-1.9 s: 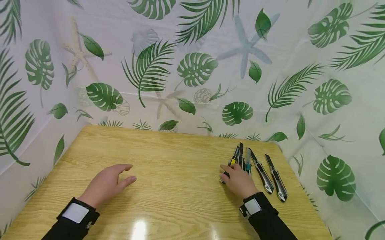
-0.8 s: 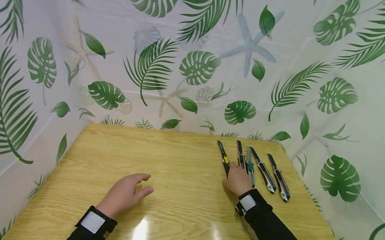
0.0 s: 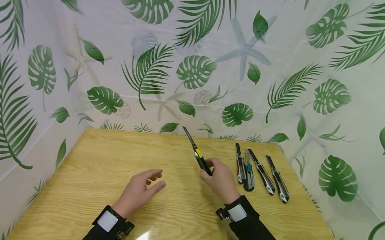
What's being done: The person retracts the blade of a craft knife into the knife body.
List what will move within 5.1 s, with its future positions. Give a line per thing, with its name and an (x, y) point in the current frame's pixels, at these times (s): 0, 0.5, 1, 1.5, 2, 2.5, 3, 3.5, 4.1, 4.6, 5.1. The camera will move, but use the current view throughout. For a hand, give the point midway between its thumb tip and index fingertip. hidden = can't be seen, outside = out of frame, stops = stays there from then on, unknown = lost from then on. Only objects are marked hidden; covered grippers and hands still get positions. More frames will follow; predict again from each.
black and yellow craft knife: (202, 161) (175, 174) (174, 180) (179, 196) stops
left hand: (173, 171) (176, 159) (176, 164) (182, 171) (184, 176) (184, 176) (185, 177) (186, 177) (185, 176) (184, 175) (183, 173)
right hand: (208, 163) (185, 173) (184, 178) (182, 184) (186, 186) (185, 187) (185, 187) (186, 188) (185, 188) stops

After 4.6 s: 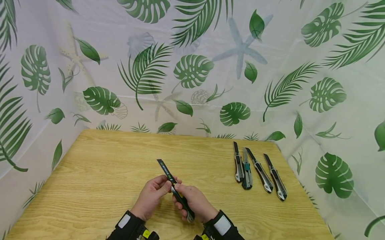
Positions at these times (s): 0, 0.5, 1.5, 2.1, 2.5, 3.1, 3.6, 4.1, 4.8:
black and yellow craft knife: (180, 199) (179, 198) (177, 197) (175, 197) (173, 196) (181, 183) (178, 182) (156, 162) (153, 153)
left hand: (182, 175) (181, 173) (179, 171) (177, 170) (176, 170) (187, 179) (187, 184) (166, 164) (162, 159)
right hand: (182, 187) (181, 187) (178, 186) (178, 189) (178, 191) (184, 174) (183, 173) (183, 175) (176, 190)

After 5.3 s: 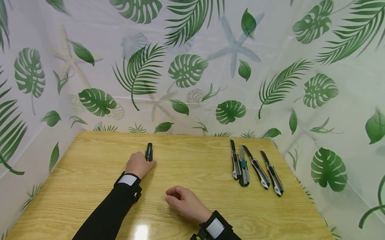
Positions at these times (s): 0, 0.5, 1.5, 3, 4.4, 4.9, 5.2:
silver and black craft knife: (236, 165) (236, 165) (223, 161) (166, 199) (172, 203) (169, 202) (168, 202)
left hand: (160, 158) (169, 172) (172, 176) stops
right hand: (175, 187) (225, 155) (230, 156) (176, 190) stops

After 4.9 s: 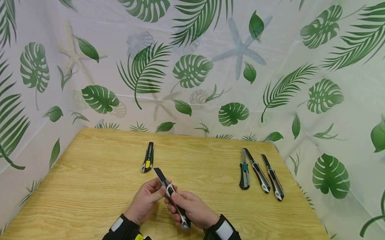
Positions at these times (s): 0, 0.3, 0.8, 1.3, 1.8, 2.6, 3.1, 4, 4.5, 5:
silver and black craft knife: (177, 206) (176, 207) (174, 207) (172, 207) (171, 207) (178, 192) (180, 186) (170, 154) stops
left hand: (177, 178) (177, 178) (175, 177) (175, 177) (174, 176) (181, 179) (190, 192) (180, 161) (181, 160) (179, 187)
right hand: (177, 192) (176, 193) (175, 193) (174, 195) (174, 198) (183, 180) (187, 175) (190, 176) (188, 178) (192, 177)

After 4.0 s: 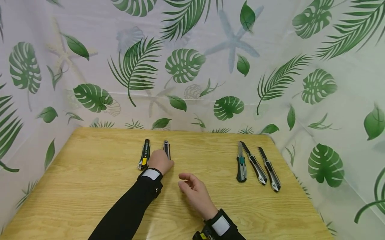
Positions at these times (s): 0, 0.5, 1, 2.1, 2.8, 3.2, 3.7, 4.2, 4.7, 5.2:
teal and black craft knife: (241, 167) (241, 167) (241, 167) (238, 158) (174, 183) (176, 194) stops
left hand: (177, 158) (177, 157) (176, 183) (173, 184) (174, 163) (177, 169) (180, 171) (178, 171) (176, 169) (175, 168)
right hand: (186, 172) (185, 174) (189, 172) (242, 159) (179, 174) (178, 187) (180, 185) (178, 185) (177, 184) (174, 183)

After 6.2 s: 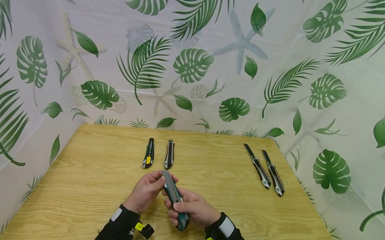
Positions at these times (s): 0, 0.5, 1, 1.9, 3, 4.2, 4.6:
teal and black craft knife: (176, 201) (176, 202) (177, 202) (176, 185) (191, 155) (191, 159) (191, 159)
silver and black craft knife: (261, 173) (261, 173) (261, 173) (261, 173) (261, 173) (256, 165) (240, 167)
right hand: (176, 192) (178, 194) (179, 192) (181, 180) (196, 155) (257, 160) (237, 154)

